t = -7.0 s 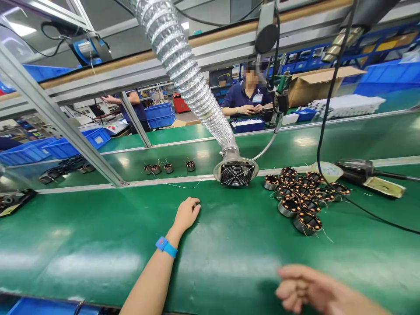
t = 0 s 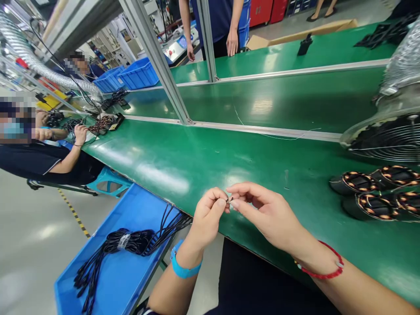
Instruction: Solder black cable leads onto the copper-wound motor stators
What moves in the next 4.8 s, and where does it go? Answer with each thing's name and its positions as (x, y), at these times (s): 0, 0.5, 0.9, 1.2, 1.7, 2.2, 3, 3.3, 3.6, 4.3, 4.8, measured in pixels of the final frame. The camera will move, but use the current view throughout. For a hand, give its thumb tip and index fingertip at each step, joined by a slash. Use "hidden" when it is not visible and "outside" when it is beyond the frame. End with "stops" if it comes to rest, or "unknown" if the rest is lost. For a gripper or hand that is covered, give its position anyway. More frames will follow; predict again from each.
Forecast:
small metal ring: (229, 199) (228, 202) (223, 214) (206, 231) (197, 243) (184, 208) (199, 185) (200, 185) (192, 188) (169, 253) (188, 252)
left hand: (225, 197)/(226, 205) (224, 199)/(226, 208) (221, 213)/(224, 219) (177, 220)/(177, 217) (187, 228)/(189, 221) (168, 223)/(172, 223) (171, 150)/(172, 146) (171, 148)/(171, 150) (166, 203)/(166, 207) (165, 251)/(170, 246) (185, 247)/(188, 247)
right hand: (231, 199)/(224, 196) (233, 199)/(221, 200) (222, 215)/(219, 219) (203, 231)/(208, 232) (192, 241)/(198, 241) (181, 210)/(187, 209) (199, 183)/(200, 187) (200, 184)/(201, 187) (192, 189)/(192, 193) (165, 252)/(167, 251) (188, 250)/(188, 257)

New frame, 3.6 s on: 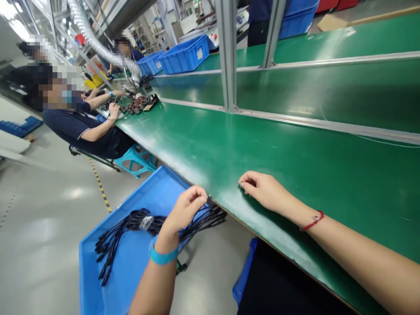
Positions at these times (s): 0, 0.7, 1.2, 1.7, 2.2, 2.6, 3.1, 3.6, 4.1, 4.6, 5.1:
small metal ring: (240, 185) (206, 256) (227, 261) (218, 212) (228, 243) (241, 259) (232, 246) (212, 228) (211, 224) stops
left hand: (207, 195)/(205, 199) (201, 251)/(203, 246) (225, 253)/(224, 254) (204, 206)/(207, 206) (212, 226)/(215, 227) (207, 206)/(210, 206) (216, 221)/(219, 221) (206, 225)/(207, 227) (207, 224)/(207, 227) (208, 222)/(208, 224) (208, 231)/(212, 232)
right hand: (240, 185)/(239, 190) (203, 254)/(202, 252) (229, 259)/(227, 268) (218, 212)/(218, 213) (228, 241)/(229, 243) (242, 258)/(243, 260) (234, 245)/(232, 245) (216, 228)/(215, 229) (215, 225)/(213, 225) (212, 221)/(208, 224) (212, 218)/(212, 222)

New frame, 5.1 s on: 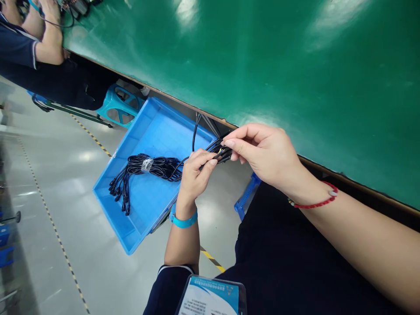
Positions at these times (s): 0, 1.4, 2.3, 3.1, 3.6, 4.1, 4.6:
small metal ring: (223, 144) (215, 155) (217, 159) (214, 157) (216, 155) (216, 157) hidden
left hand: (218, 158)/(223, 160) (207, 159)/(217, 165) (217, 163)/(216, 175) (211, 156)/(211, 159) (211, 157)/(210, 159) (214, 157)/(211, 159) (219, 159)/(218, 158)
right hand: (223, 139)/(224, 144) (220, 152)/(217, 158) (222, 156)/(223, 164) (218, 157)/(220, 161) (219, 154)/(218, 158) (219, 157)/(219, 161) (244, 167)/(239, 165)

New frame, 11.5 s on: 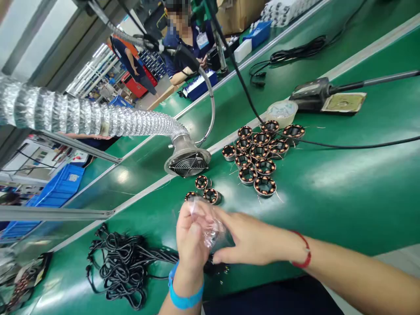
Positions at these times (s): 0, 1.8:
left hand: (193, 219)/(198, 216) (140, 168)/(136, 162)
right hand: (216, 239)/(207, 220) (236, 222)/(227, 214)

